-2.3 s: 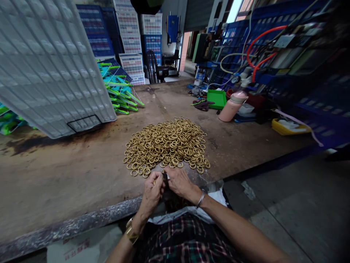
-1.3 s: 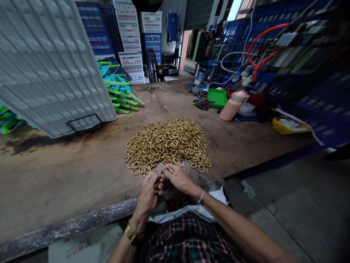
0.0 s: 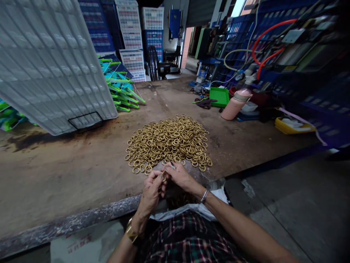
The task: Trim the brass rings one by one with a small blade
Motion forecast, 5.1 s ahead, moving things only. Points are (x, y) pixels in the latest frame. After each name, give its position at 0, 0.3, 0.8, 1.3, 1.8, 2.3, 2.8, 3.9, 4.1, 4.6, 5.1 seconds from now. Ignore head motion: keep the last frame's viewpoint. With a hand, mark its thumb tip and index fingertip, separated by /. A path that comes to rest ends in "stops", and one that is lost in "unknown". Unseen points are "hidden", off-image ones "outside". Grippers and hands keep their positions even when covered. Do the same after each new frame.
small trimming blade: (173, 166) (168, 175) (167, 176) (168, 173) (188, 163) (184, 163) (192, 165) (186, 176) (186, 174) (179, 185) (182, 168)
brass ring: (164, 175) (163, 176) (163, 174) (165, 179) (177, 207) hidden hidden hidden hidden hidden hidden
brass ring: hidden hidden hidden hidden hidden hidden (184, 170) (177, 182) (177, 182) (178, 182) (180, 188)
left hand: (163, 174)/(164, 177) (163, 173)/(162, 177) (162, 173)/(162, 177) (167, 178)/(165, 180) (179, 206)/(177, 210) (177, 200)/(174, 199) (175, 205)/(173, 205) (178, 183)/(178, 191) (178, 183)/(178, 190) (178, 183)/(177, 189) (182, 188)/(183, 194)
right hand: (165, 167)/(164, 173) (168, 175)/(165, 176) (170, 177)/(164, 175) (173, 175)/(169, 174) (187, 164)/(186, 162) (185, 165)/(184, 161) (187, 166)/(183, 165) (178, 177)/(180, 184) (179, 175)/(179, 182) (183, 189)/(176, 187) (184, 171)/(180, 166)

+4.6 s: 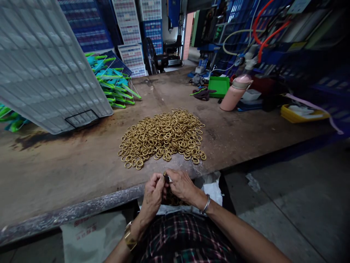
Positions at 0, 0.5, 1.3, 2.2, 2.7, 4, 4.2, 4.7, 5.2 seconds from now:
small trimming blade: (168, 179) (173, 163) (172, 162) (167, 173) (164, 175) (170, 155) (173, 153) (173, 156) (169, 159)
brass ring: hidden hidden (163, 165) (159, 172) (159, 172) hidden hidden hidden hidden
brass ring: hidden hidden hidden hidden hidden hidden (165, 160) (164, 163) (161, 166)
left hand: (164, 176)/(165, 183) (166, 182)/(168, 187) (158, 169)/(159, 168) (158, 173)/(161, 179) (159, 174)/(160, 181) (154, 167)/(155, 173) (158, 165)/(158, 167) (163, 166)/(166, 167) (160, 164)/(161, 171)
right hand: (173, 182)/(166, 180) (175, 165)/(171, 160) (166, 161)/(166, 163) (165, 173)/(162, 175) (168, 178)/(162, 176) (171, 157)/(168, 154) (170, 155)/(167, 154) (163, 159)/(165, 162) (162, 159)/(164, 167)

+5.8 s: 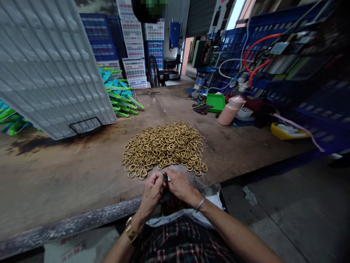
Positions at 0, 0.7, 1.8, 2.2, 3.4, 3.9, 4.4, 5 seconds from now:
small trimming blade: (167, 179) (170, 170) (175, 177) (173, 171) (168, 180) (167, 181) (168, 166) (174, 173)
brass ring: hidden hidden (165, 179) (165, 177) (165, 178) (164, 181) (158, 186) hidden
left hand: (164, 174)/(164, 182) (160, 171)/(163, 181) (163, 176)/(162, 179) (165, 176)/(163, 177) (163, 178)/(162, 182) (165, 181)/(163, 187) (157, 180)/(156, 183) (159, 175)/(159, 172)
right hand: (171, 181)/(166, 178) (163, 171)/(164, 179) (168, 175)/(169, 182) (167, 172)/(169, 178) (171, 183)/(166, 181) (170, 181)/(166, 180) (171, 168)/(168, 164) (166, 175)/(167, 179)

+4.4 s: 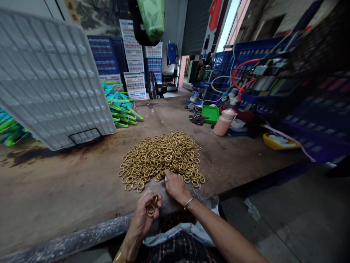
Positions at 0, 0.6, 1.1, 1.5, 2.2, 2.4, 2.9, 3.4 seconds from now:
small trimming blade: (165, 178) (172, 185) (169, 183) (169, 184) (169, 183) (166, 193) (165, 194) (175, 190)
brass ring: hidden (160, 185) (161, 190) (161, 189) (161, 191) (161, 191) (160, 192) (166, 212)
left hand: (154, 193)/(153, 196) (156, 187)/(157, 184) (159, 188)/(160, 193) (161, 189)/(162, 195) (160, 192)/(159, 198) (158, 190)/(158, 197) (159, 191)/(158, 198) (168, 212)/(164, 222)
right hand: (168, 179)/(165, 176) (163, 187)/(164, 191) (163, 186)/(165, 192) (163, 187)/(164, 191) (165, 187)/(161, 189) (166, 193)/(162, 194) (168, 197)/(162, 194) (177, 195)/(173, 193)

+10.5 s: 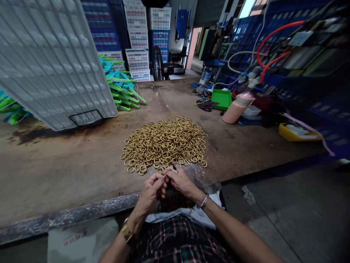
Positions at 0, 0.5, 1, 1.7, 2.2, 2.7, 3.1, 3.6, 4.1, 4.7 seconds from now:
small trimming blade: (174, 169) (169, 179) (166, 175) (170, 166) (175, 165) (172, 171) (173, 174) (168, 179) (169, 173) (169, 174)
brass ring: hidden hidden hidden (164, 168) (166, 174) (164, 173) (165, 174) (165, 178) (152, 193) hidden
left hand: (164, 178)/(164, 181) (165, 177)/(164, 181) (162, 181)/(162, 187) (156, 173)/(156, 174) (164, 176)/(167, 171) (166, 177)/(166, 181) (164, 177)/(164, 182) (165, 179)/(164, 185) (156, 178)/(158, 182) (157, 175)/(157, 176)
right hand: (167, 172)/(165, 176) (172, 183)/(166, 182) (169, 177)/(164, 172) (166, 165)/(163, 166) (167, 170)/(169, 176) (165, 171)/(169, 179) (169, 173)/(167, 177) (170, 180)/(166, 181) (170, 176)/(167, 170) (169, 176)/(165, 171)

